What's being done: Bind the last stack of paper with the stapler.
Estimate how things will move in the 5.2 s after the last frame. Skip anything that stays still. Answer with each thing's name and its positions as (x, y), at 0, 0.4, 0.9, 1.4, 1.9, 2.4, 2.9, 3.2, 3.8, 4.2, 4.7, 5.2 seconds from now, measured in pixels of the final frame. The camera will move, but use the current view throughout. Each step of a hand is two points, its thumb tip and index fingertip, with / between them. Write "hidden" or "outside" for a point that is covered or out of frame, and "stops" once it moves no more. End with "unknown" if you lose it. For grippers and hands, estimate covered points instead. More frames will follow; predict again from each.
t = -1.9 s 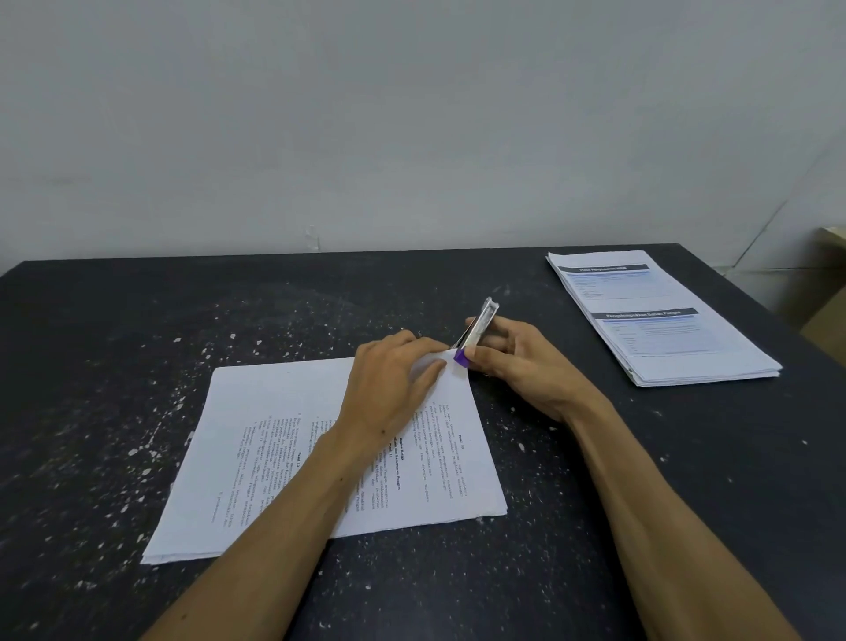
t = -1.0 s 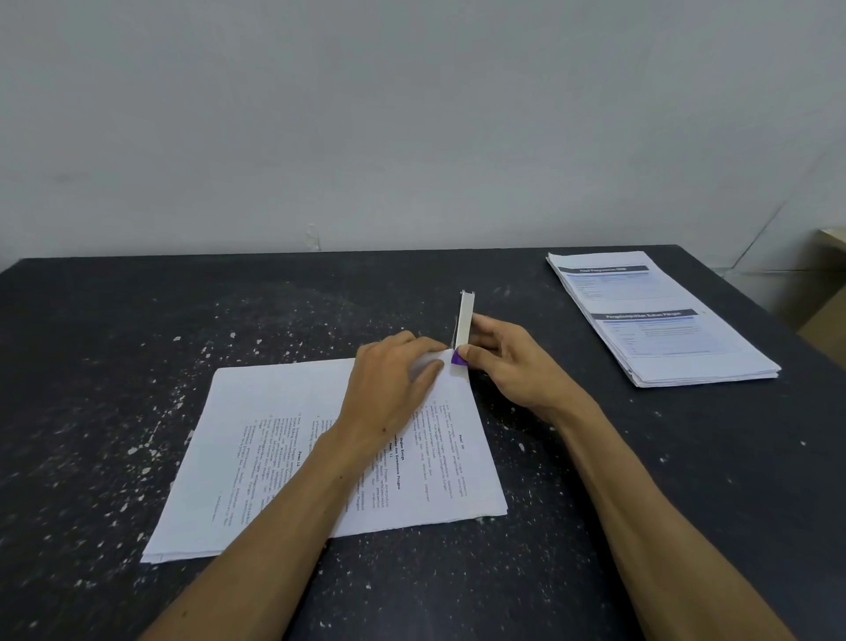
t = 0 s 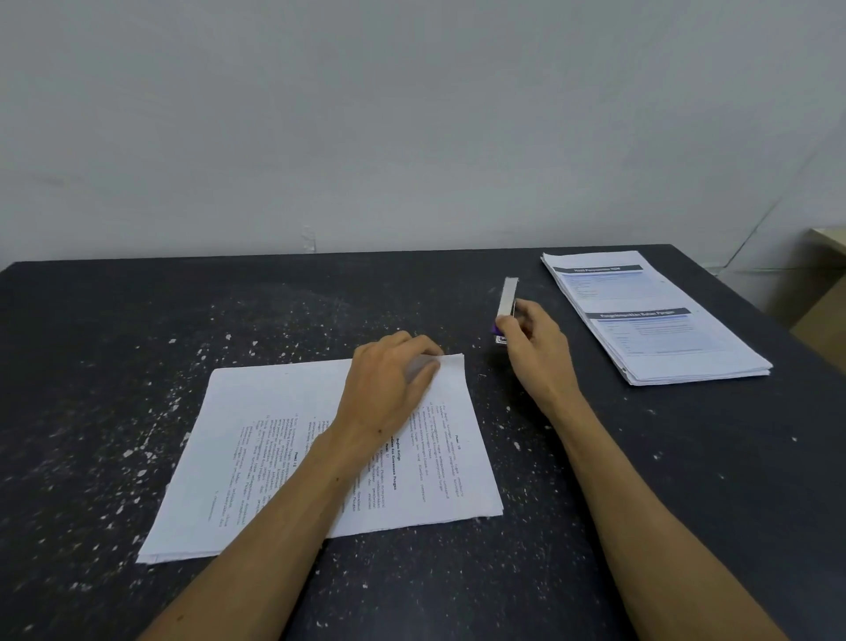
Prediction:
silver and purple stapler: (506, 307) (507, 309) (502, 312) (505, 315) (487, 368) (489, 370) (474, 378) (496, 355) (479, 380) (479, 378) (483, 375) (482, 354)
stack of white text-printed paper: (375, 456) (373, 458) (373, 457) (369, 459) (365, 459) (354, 474) (360, 498) stops
left hand: (438, 360)/(439, 350) (464, 377)/(453, 361) (458, 385)/(455, 360) (447, 358)/(452, 350) (443, 353)/(443, 351) (436, 363)/(438, 364) (438, 371)/(444, 377) (443, 377)/(448, 375) (432, 394)/(438, 385) (432, 393)/(435, 383) (435, 381)/(434, 377) (447, 363)/(446, 371)
right hand: (502, 315)/(500, 304) (520, 315)/(508, 332) (512, 316)/(502, 332) (495, 316)/(491, 327) (467, 366)/(471, 374) (473, 365)/(476, 383) (459, 374)/(467, 368) (470, 344)/(480, 360) (449, 393)/(456, 391) (448, 392)/(459, 392) (457, 385)/(465, 400) (475, 342)/(479, 371)

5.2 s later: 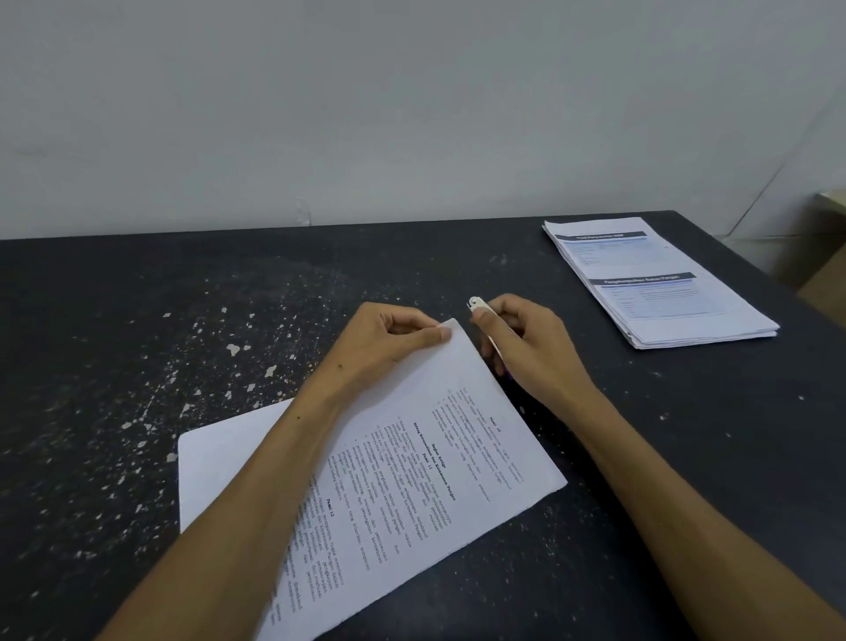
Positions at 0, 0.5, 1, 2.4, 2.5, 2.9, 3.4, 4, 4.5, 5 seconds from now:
silver and purple stapler: (485, 317) (482, 340) (472, 343) (461, 336) (474, 339) (470, 347) (464, 337) (474, 341) (460, 336) (473, 339)
left hand: (449, 327)/(448, 335) (446, 329)/(452, 341) (440, 327)/(454, 344) (441, 321)/(448, 352) (440, 321)/(451, 347) (440, 325)/(453, 344) (440, 322)/(453, 348) (441, 325)/(454, 343) (447, 321)/(457, 345) (442, 324)/(452, 339)
right hand: (477, 304)/(482, 334) (461, 333)/(475, 349) (456, 335)/(478, 344) (452, 333)/(469, 343) (454, 330)/(469, 345) (459, 320)/(459, 349) (448, 331)/(467, 343) (450, 344)/(459, 330) (465, 337)/(466, 334) (458, 334)/(467, 347)

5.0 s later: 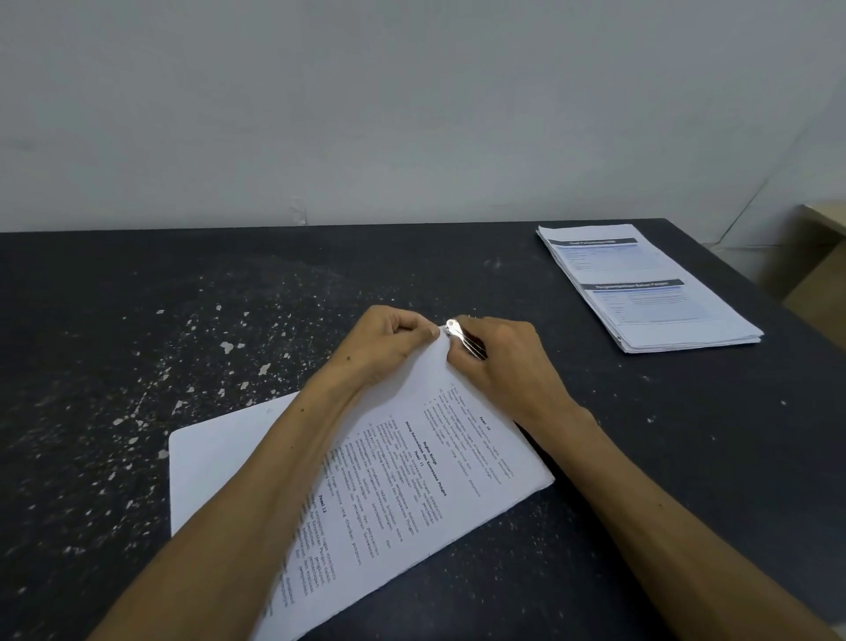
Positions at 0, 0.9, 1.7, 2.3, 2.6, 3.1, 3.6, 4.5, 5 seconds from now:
silver and purple stapler: (467, 341) (468, 336) (473, 330) (459, 323) (453, 325) (497, 315) (512, 329) (505, 317) (499, 310)
left hand: (436, 326)/(446, 340) (442, 331)/(455, 342) (441, 331)/(454, 343) (448, 336)/(455, 343) (450, 338)/(457, 345) (449, 344)/(453, 345) (452, 348)/(455, 348) (448, 339)/(454, 343) (445, 337)/(456, 336)
right hand: (452, 335)/(460, 348) (444, 330)/(444, 327) (456, 329)/(455, 328) (445, 322)/(456, 318) (448, 327)/(453, 319) (482, 331)/(487, 335) (487, 345)/(495, 348) (498, 258)/(496, 285) (493, 283)/(491, 279)

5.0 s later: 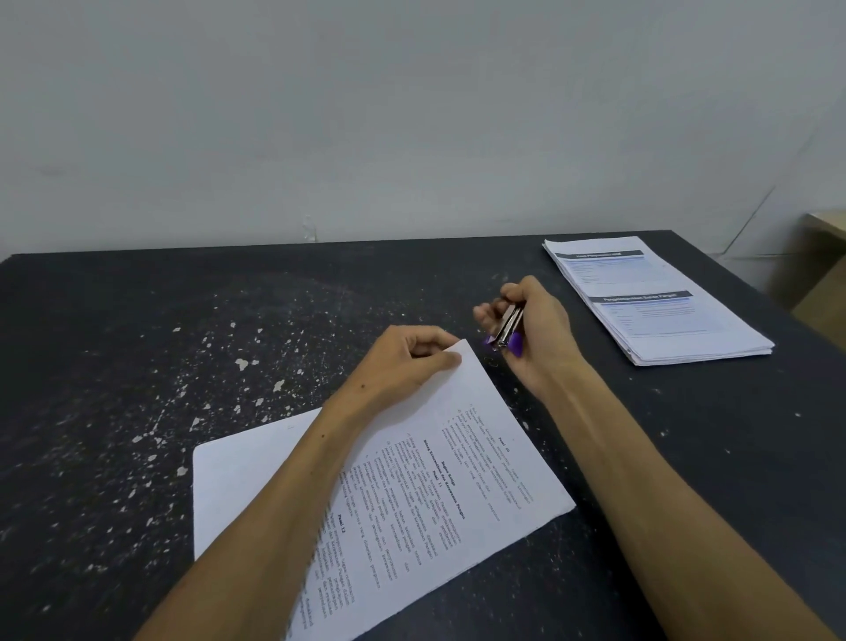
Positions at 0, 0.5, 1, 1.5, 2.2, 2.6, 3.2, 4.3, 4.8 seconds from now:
silver and purple stapler: (509, 325) (491, 327) (493, 319) (504, 325) (477, 323) (473, 328) (467, 329) (473, 316) (465, 314)
right hand: (502, 298)/(501, 294) (491, 292)/(482, 300) (493, 274)/(489, 296) (506, 279)/(499, 306) (491, 282)/(486, 309) (485, 286)/(476, 297) (469, 287)/(469, 293) (465, 346)/(461, 349) (455, 340)/(459, 354)

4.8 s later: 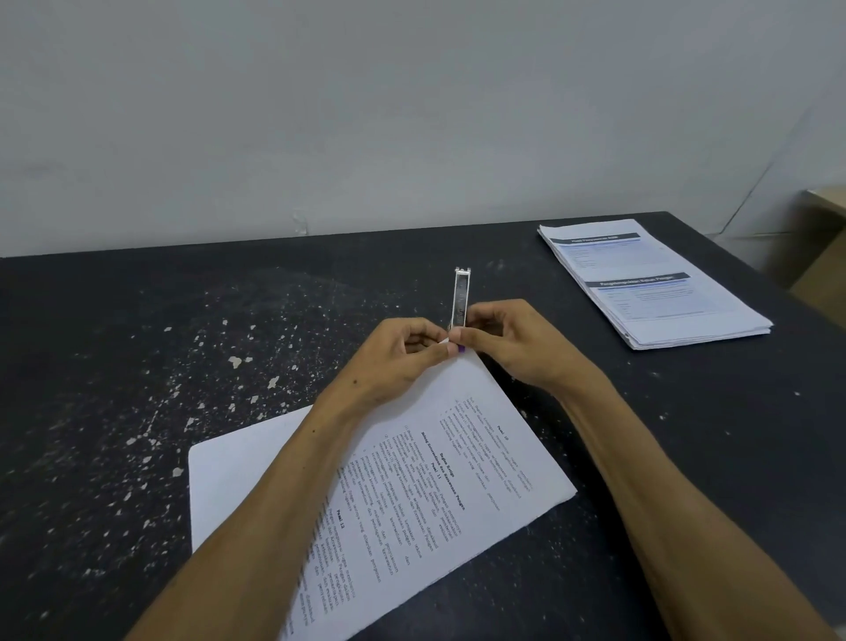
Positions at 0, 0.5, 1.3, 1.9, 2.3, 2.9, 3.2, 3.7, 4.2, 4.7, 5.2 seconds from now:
silver and purple stapler: (460, 304) (465, 306) (520, 283) (497, 314) (495, 317) (494, 319) (494, 315) (495, 312) (485, 314) (497, 321) (496, 321)
left hand: (455, 346)/(457, 344) (458, 348)/(459, 345) (457, 344)/(462, 345) (450, 369)/(455, 361) (446, 376)/(450, 364) (455, 376)/(451, 364) (455, 370)/(451, 360) (455, 370)/(449, 359) (454, 375)/(454, 357) (452, 377)/(448, 368) (451, 377)/(445, 367)
right hand: (451, 330)/(455, 344) (454, 331)/(459, 344) (522, 294)/(495, 300) (473, 367)/(485, 341) (473, 371)/(484, 344) (479, 370)/(482, 346) (475, 364)/(481, 346) (473, 352)/(481, 343) (469, 362)/(477, 350) (473, 369)/(476, 356) (473, 374)/(479, 353)

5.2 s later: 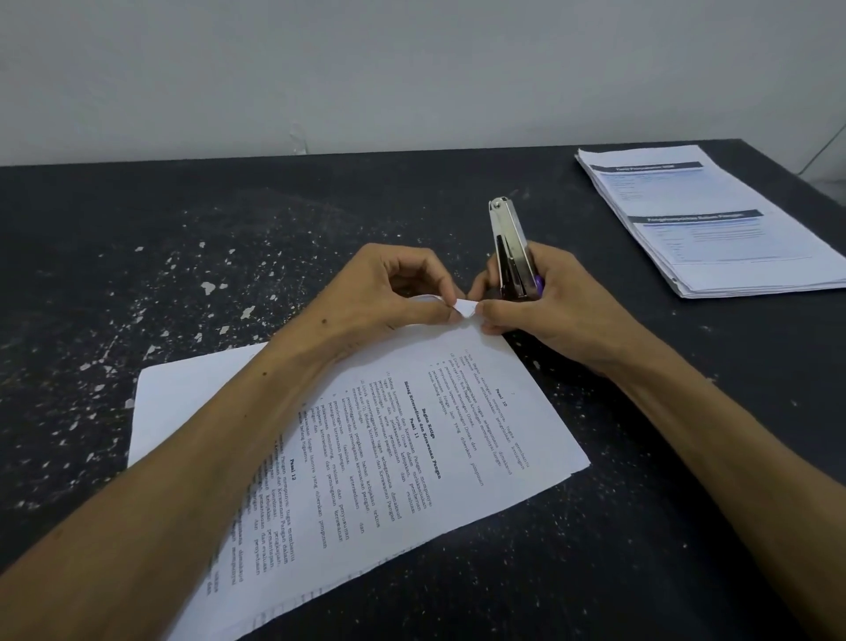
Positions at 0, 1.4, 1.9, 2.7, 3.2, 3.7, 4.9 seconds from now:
silver and purple stapler: (513, 251) (576, 57) (594, 35) outside (598, 47) (598, 94) (603, 87)
stack of white text-printed paper: (348, 432) (320, 286) (305, 292) (308, 297) (344, 308) (367, 350) (371, 374)
left hand: (452, 316)/(446, 304) (397, 116)/(410, 113) (406, 141)/(404, 102) (407, 121)/(418, 86) (452, 119)/(459, 137) (465, 120)/(472, 163) (461, 157)/(469, 160)
right hand: (480, 314)/(489, 290) (435, 153)/(507, 127) (442, 149)/(518, 112) (463, 97)/(541, 79) (481, 127)/(527, 113) (494, 166)/(549, 150) (486, 164)/(533, 139)

